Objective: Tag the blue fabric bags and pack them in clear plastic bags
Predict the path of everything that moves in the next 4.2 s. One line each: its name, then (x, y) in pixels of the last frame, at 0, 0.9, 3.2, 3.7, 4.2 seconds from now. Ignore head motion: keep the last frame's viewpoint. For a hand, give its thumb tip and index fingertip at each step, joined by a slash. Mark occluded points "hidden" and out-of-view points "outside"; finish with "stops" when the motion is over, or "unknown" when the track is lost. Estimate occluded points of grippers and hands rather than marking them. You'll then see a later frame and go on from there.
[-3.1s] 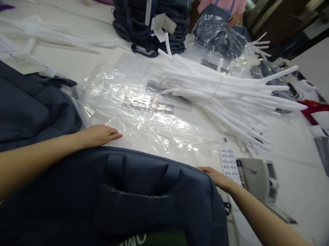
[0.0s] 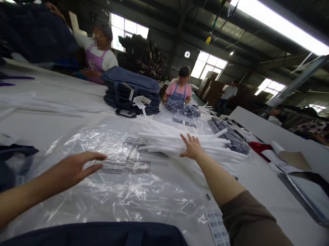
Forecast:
blue fabric bag with handles: (103, 236) (103, 236) outside outside outside
bundle of white foam strips: (188, 142) (221, 152) (220, 161) stops
left hand: (117, 158)/(115, 151) (188, 146)/(188, 148) unknown
right hand: (182, 157)/(182, 136) (210, 156)/(209, 138) outside outside outside

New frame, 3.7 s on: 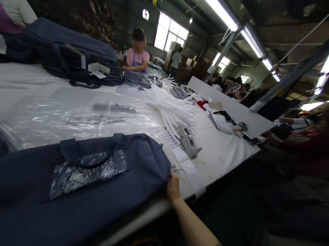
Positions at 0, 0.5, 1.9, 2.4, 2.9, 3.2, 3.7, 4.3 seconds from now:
blue fabric bag with handles: (82, 188) (91, 187) (96, 222) (97, 214) (99, 207) (103, 187) (99, 190) (99, 190)
clear plastic bag: (90, 123) (90, 123) (90, 123) (90, 123) (90, 123) (90, 123) (105, 130) (107, 130)
right hand: (168, 176)/(163, 171) (165, 178)/(155, 182) (160, 224)/(146, 229) unknown

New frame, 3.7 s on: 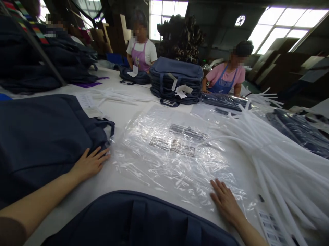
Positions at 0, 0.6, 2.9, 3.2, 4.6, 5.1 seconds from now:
blue fabric bag with handles: (149, 227) (149, 227) outside outside outside outside
clear plastic bag: (172, 154) (175, 157) (164, 194) (156, 211) outside (156, 223)
left hand: (103, 162)/(110, 155) (144, 154)/(142, 156) unknown
right hand: (211, 194)/(211, 182) (225, 189)/(224, 198) outside outside outside outside

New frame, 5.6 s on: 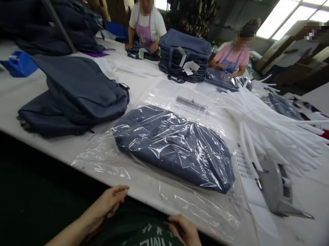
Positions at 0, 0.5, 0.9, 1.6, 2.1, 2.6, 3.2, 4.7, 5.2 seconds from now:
blue fabric bag with handles: (174, 147) (174, 147) (174, 147) (173, 148) (172, 145) (170, 131) (166, 122) (185, 123) (174, 128)
clear plastic bag: (167, 157) (170, 159) (168, 159) (169, 153) (168, 151) (161, 131) (161, 124) (174, 132) (163, 133)
left hand: (125, 189)/(125, 189) (122, 168)/(118, 175) (113, 174)/(115, 172) (138, 163)/(138, 163) (133, 163)/(139, 163) unknown
right hand: (172, 227)/(169, 224) (153, 205)/(147, 193) (151, 201)/(143, 190) (174, 173)/(167, 162) (177, 171)/(164, 162) (192, 149)/(175, 134) (197, 138)/(179, 121) (201, 127)/(186, 111) (196, 140)/(180, 124)

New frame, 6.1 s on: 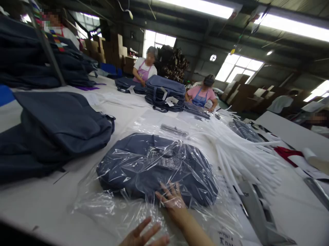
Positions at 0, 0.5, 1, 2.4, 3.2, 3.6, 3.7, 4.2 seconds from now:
blue fabric bag with handles: (157, 169) (151, 183) (163, 180) (154, 171) (150, 166) (147, 169) (148, 171) (149, 177)
clear plastic bag: (154, 181) hidden hidden (151, 190) (152, 180) (149, 184) (150, 186) (145, 193)
right hand: (164, 202)/(156, 193) (151, 214)/(147, 202) (157, 205)/(148, 198) (151, 204)/(145, 192) (240, 228)/(234, 221) outside outside outside

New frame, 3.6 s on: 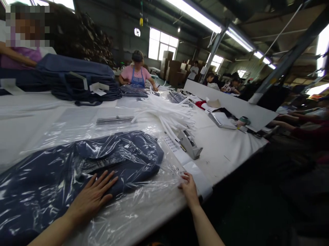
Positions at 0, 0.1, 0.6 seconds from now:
blue fabric bag with handles: (85, 176) (85, 178) (90, 182)
clear plastic bag: (93, 188) (93, 190) (92, 199)
left hand: (112, 196)/(117, 179) (111, 197)/(117, 180) (106, 233)/(119, 205)
right hand: (183, 181)/(183, 175) (183, 177)/(183, 174) (192, 195)/(189, 190)

